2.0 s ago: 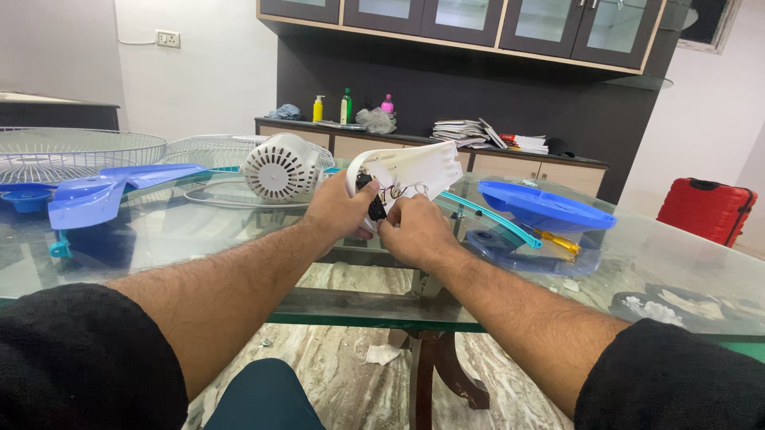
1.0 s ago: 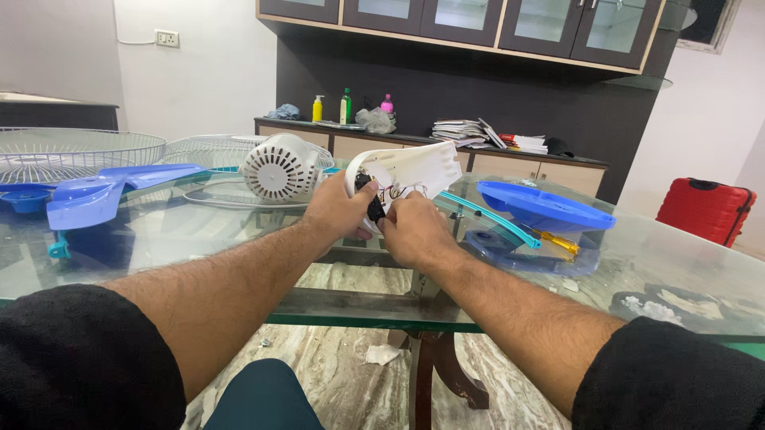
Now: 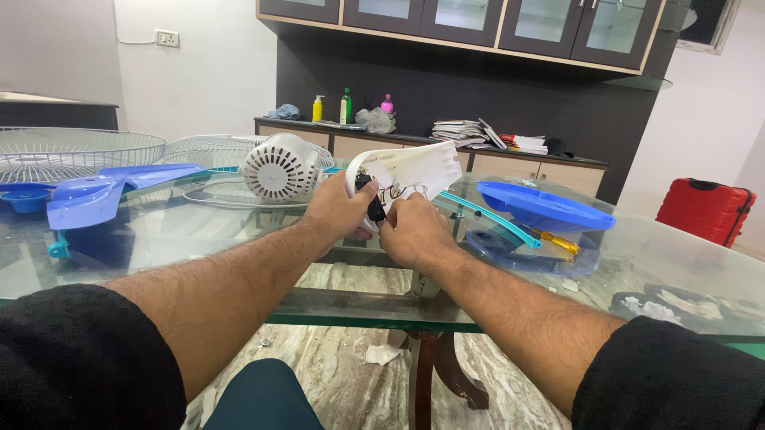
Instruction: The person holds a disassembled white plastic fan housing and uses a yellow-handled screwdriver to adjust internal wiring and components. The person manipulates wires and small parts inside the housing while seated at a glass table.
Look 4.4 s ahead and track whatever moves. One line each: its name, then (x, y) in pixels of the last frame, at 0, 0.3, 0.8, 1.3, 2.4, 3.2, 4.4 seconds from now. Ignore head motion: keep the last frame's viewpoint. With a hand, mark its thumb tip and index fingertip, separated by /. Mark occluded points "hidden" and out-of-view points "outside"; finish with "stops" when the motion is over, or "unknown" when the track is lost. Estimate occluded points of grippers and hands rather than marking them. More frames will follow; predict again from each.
yellow-handled screwdriver: (553, 240) (553, 240) (553, 240) (549, 240) (433, 224) (419, 236) (422, 235)
left hand: (375, 183)/(367, 187) (375, 184)/(367, 188) (376, 186)/(369, 187) (376, 188)/(367, 188) (380, 194)/(365, 187) (377, 195)/(361, 190) (381, 206)/(370, 184)
right hand: (385, 229)/(391, 228) (394, 210)/(400, 215) (563, 233)/(570, 231) (550, 242)/(556, 244) (428, 231)/(432, 228) (421, 244)/(424, 243) (424, 243)/(434, 244)

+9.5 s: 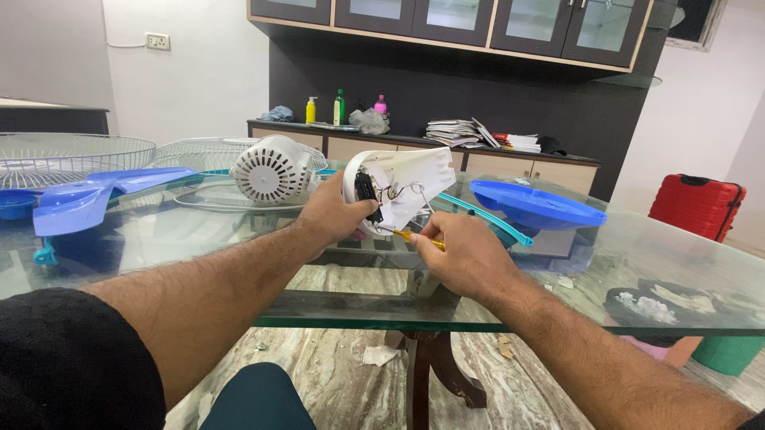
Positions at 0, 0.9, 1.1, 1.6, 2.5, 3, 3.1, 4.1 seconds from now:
white plastic fan housing: (397, 184) (397, 184) (397, 183) (396, 184) (395, 184) (388, 169) stops
yellow-handled screwdriver: (415, 239) (415, 236) (415, 237) (412, 238) (414, 235) (403, 224) stops
left hand: (373, 207)/(363, 188) (375, 207)/(365, 187) (375, 206)/(365, 188) (373, 208)/(361, 189) (373, 203)/(365, 189) (366, 193)/(360, 181) (366, 193)/(359, 181) (362, 185)/(358, 180)
right hand: (414, 243)/(426, 246) (416, 246)/(429, 245) (414, 244)/(427, 245) (413, 250)/(425, 240) (407, 238)/(424, 243) (408, 224)/(420, 238) (408, 224)/(420, 237) (398, 232)/(406, 231)

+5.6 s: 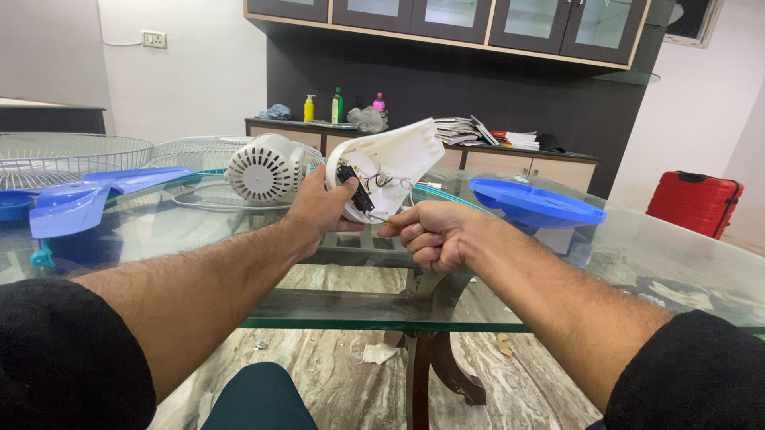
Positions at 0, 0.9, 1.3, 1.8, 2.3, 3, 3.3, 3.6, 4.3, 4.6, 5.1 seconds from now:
white plastic fan housing: (382, 166) (390, 178) stops
yellow-handled screwdriver: (398, 223) (399, 200) (392, 176) (396, 188) (396, 190) (385, 173) (390, 169) (384, 172) stops
right hand: (393, 218)/(386, 232) (394, 208)/(393, 209) (387, 184)/(394, 176) (390, 195)/(393, 183) (389, 193)/(390, 182) (390, 175)/(400, 177) (393, 178)/(400, 174) (391, 168)/(396, 180) (390, 170)/(398, 193) (392, 183)/(397, 177) (388, 175)/(390, 192)

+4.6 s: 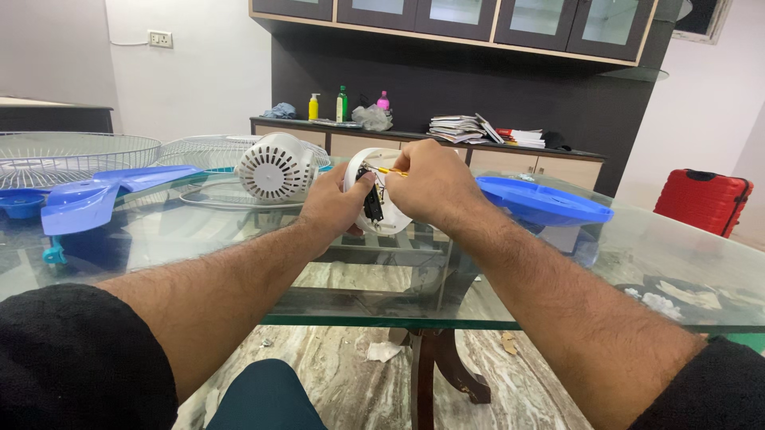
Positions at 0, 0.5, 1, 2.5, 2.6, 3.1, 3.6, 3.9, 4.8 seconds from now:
right hand: (398, 182)/(402, 176) (394, 174)/(396, 191) (400, 184)/(405, 180) (392, 182)/(388, 196) (392, 179)/(389, 197) (394, 185)/(401, 171) (386, 184)/(388, 196) (394, 173)/(388, 184) (383, 180)/(397, 173)

